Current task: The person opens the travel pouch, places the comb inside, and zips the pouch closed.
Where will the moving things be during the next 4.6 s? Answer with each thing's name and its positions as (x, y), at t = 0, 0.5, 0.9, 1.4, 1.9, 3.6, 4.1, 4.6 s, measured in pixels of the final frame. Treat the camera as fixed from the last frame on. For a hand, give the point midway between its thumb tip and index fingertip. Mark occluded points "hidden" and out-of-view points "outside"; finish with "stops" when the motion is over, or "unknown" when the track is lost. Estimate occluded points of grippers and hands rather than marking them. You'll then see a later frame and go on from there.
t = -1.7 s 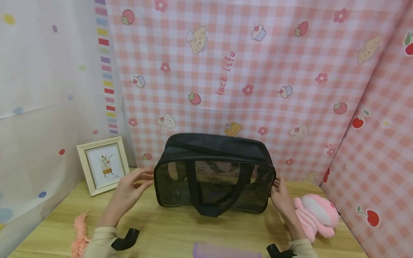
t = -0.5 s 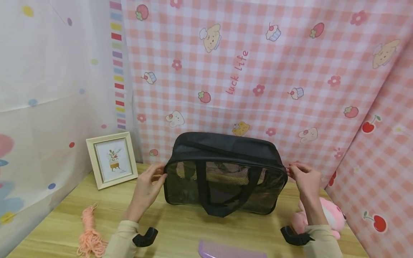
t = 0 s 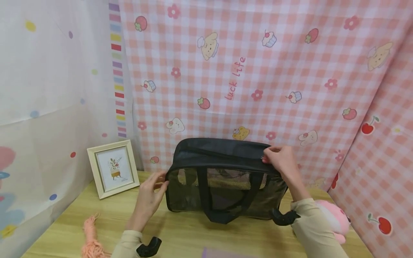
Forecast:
purple plastic comb: (232, 254) (232, 254) (232, 254) (232, 254) (232, 254) (221, 253) (229, 244) (229, 211)
right hand: (261, 150) (217, 146) (189, 147) (180, 148) (204, 203) (229, 248) (228, 238) (231, 209)

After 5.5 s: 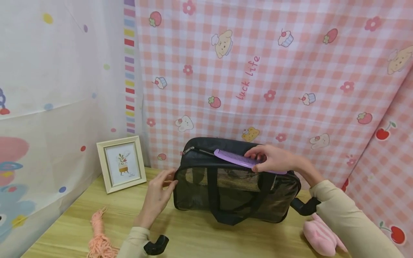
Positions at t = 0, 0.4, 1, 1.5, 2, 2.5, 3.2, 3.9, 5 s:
purple plastic comb: (249, 162) (248, 163) (257, 166) (241, 191) hidden hidden hidden hidden hidden
right hand: (244, 161) (243, 161) (251, 163) (247, 159) (221, 146) (189, 151) (183, 156) (183, 152) (185, 151)

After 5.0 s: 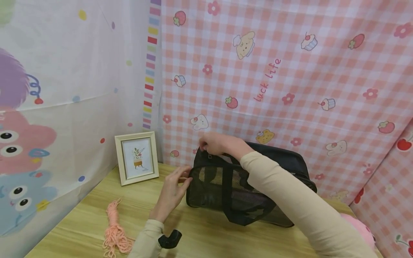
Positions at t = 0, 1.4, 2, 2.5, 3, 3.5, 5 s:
right hand: (201, 149) (211, 144) (214, 145) (215, 146) (219, 148) (220, 150) (235, 154)

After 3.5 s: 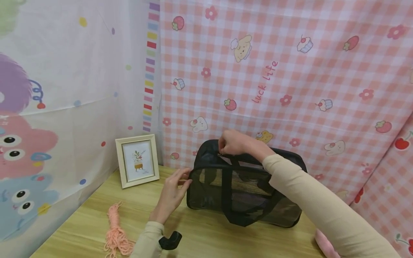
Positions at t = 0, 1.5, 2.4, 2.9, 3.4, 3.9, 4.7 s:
right hand: (219, 151) (234, 155) (238, 158) (243, 159) (247, 160) (251, 160) (260, 162)

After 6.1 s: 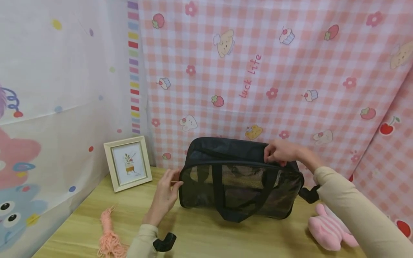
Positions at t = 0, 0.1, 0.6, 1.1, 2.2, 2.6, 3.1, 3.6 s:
right hand: (262, 159) (262, 159) (268, 160) (270, 160) (286, 161) (297, 167) (299, 176) unknown

